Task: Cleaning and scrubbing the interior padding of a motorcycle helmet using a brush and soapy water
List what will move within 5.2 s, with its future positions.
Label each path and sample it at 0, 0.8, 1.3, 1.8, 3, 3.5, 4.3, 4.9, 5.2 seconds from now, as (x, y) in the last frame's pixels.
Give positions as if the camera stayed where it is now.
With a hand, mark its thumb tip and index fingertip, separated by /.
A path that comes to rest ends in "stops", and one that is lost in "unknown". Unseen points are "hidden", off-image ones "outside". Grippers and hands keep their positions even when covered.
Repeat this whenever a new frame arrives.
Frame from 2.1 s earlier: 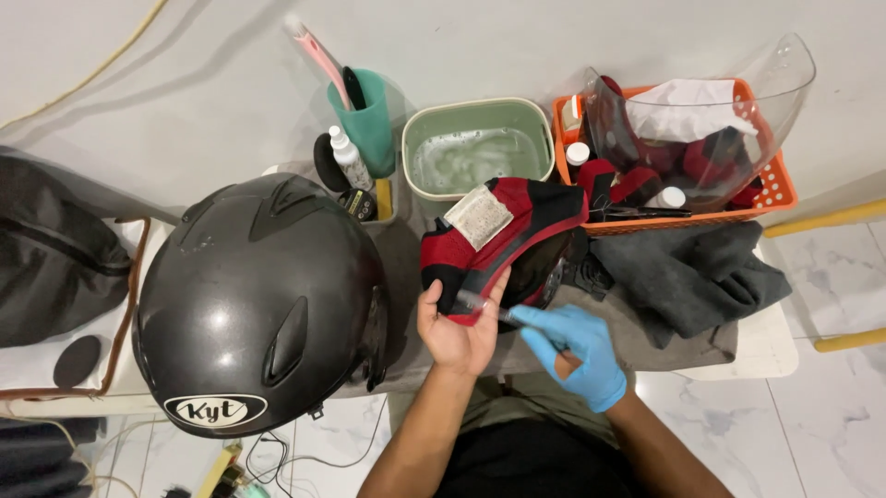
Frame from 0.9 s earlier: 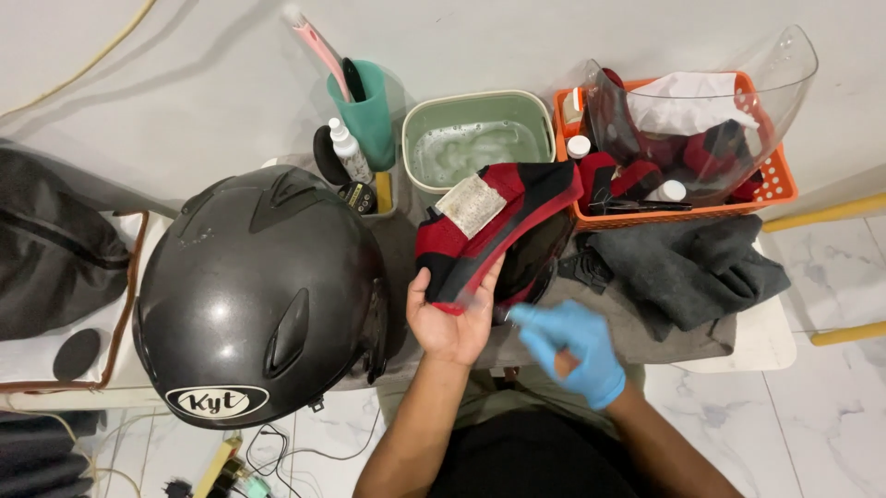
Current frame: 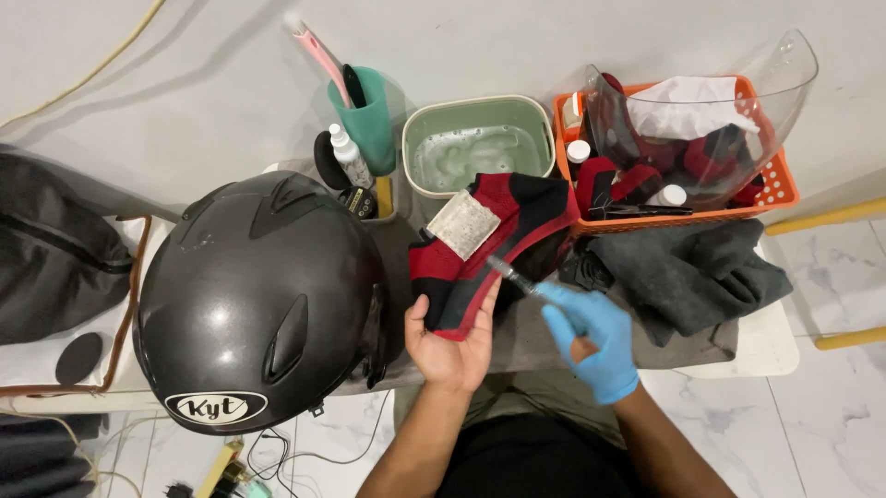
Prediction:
red and black helmet liner: (487, 249) (470, 300) (484, 286) (480, 277) (485, 277) (481, 285) (475, 283) stops
clear-handled toothbrush: (530, 288) (562, 167) (505, 138) (543, 234) (508, 317) (533, 289) (535, 278) (518, 299) (509, 307)
left hand: (421, 296)/(445, 254) (426, 374)/(456, 325) (430, 326)/(464, 296) (448, 319)/(454, 280) (413, 313)/(453, 262) (445, 339)/(442, 292) (428, 343)/(429, 292) (431, 340)/(432, 294) (426, 335)/(429, 293)
right hand: (543, 317)/(537, 294) (567, 174)/(566, 172) (520, 141)/(518, 148) (569, 239)/(551, 226) (526, 332)/(519, 317) (545, 316)/(539, 297) (546, 307)/(538, 287) (534, 317)/(528, 299) (531, 320)/(521, 303)

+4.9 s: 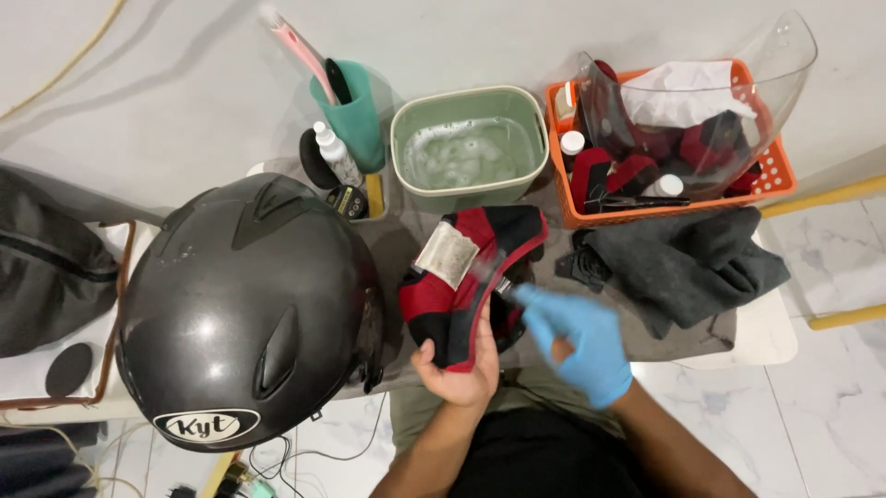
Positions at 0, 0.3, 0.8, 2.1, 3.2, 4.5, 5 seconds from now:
red and black helmet liner: (468, 279) (468, 274) (471, 269) (460, 256) stops
clear-handled toothbrush: (514, 293) (505, 302) (522, 281) (546, 269) (510, 290) (539, 255) (543, 251)
left hand: (426, 338)/(425, 291) (420, 333)/(422, 290) (397, 315)/(411, 271) (393, 307)/(411, 265) (398, 305)/(418, 268) (405, 306)/(427, 279) (404, 306)/(426, 283)
right hand: (530, 311)/(524, 292) (527, 314)/(517, 297) (536, 310)/(527, 292) (561, 295)/(553, 269) (531, 297)/(525, 275) (540, 285)/(542, 260) (550, 279)/(545, 260)

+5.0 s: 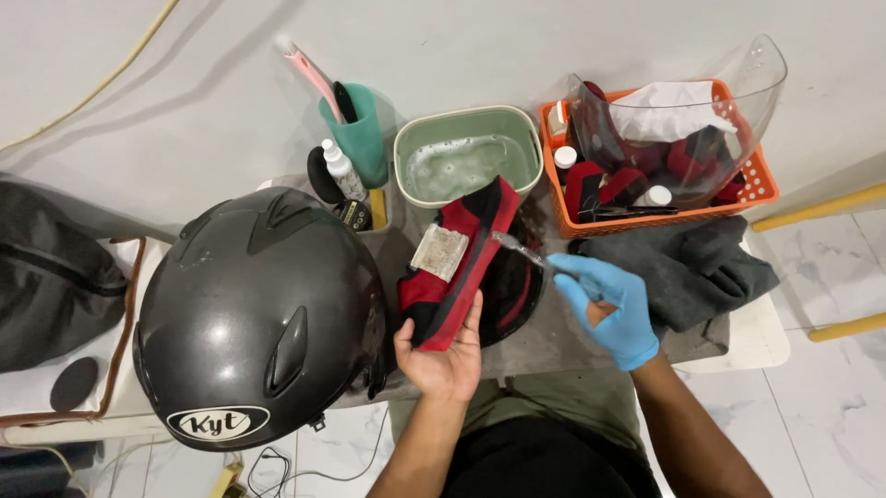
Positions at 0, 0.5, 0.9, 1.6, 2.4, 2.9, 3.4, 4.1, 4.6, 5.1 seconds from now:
clear-handled toothbrush: (541, 261) (526, 286) (530, 270) (520, 296) (498, 346) (493, 355) (494, 356) (495, 361) (508, 325) (510, 249)
left hand: (408, 316)/(429, 293) (410, 316)/(434, 294) (411, 315)/(436, 296) (419, 315)/(436, 293) (431, 313)/(452, 275) (428, 310)/(442, 269) (428, 309)/(452, 269) (435, 317)/(444, 284) (441, 327)/(431, 292) (445, 326)/(429, 283)
right hand: (548, 289)/(543, 270) (540, 295)/(538, 278) (537, 295)/(533, 281) (528, 317)/(516, 298) (523, 350)/(513, 331) (516, 352)/(505, 338) (515, 356)/(507, 340) (522, 365)/(511, 345) (531, 337)/(525, 318) (500, 156)/(510, 160)

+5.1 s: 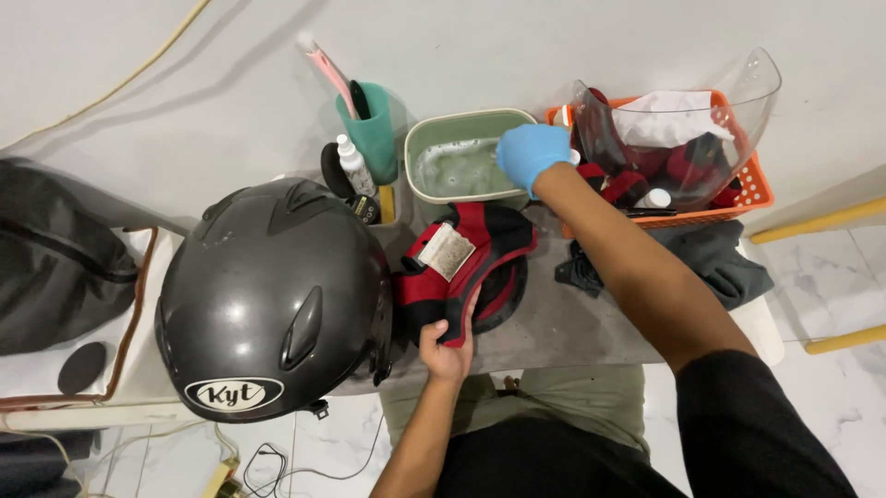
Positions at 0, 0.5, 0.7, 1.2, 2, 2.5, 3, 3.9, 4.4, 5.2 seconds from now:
clear-handled toothbrush: (519, 245) (522, 177) (542, 222) (517, 272) (525, 262) (507, 290) (498, 299) (500, 301) (527, 274) (530, 281)
left hand: (452, 321)/(438, 279) (482, 334)/(455, 287) (494, 333)/(466, 294) (474, 335)/(454, 297) (465, 328)/(447, 291) (442, 323)/(451, 289) (428, 314)/(440, 282) (435, 316)/(433, 285) (433, 314)/(430, 284) (424, 314)/(429, 290)
right hand: (510, 159)/(519, 162) (533, 172)/(531, 173) (550, 228)/(545, 217) (529, 290)/(523, 276) (535, 286)/(528, 267) (517, 312)/(507, 297) (513, 320)/(502, 305) (522, 304)/(513, 289) (544, 292)/(538, 276) (547, 293)/(548, 281)

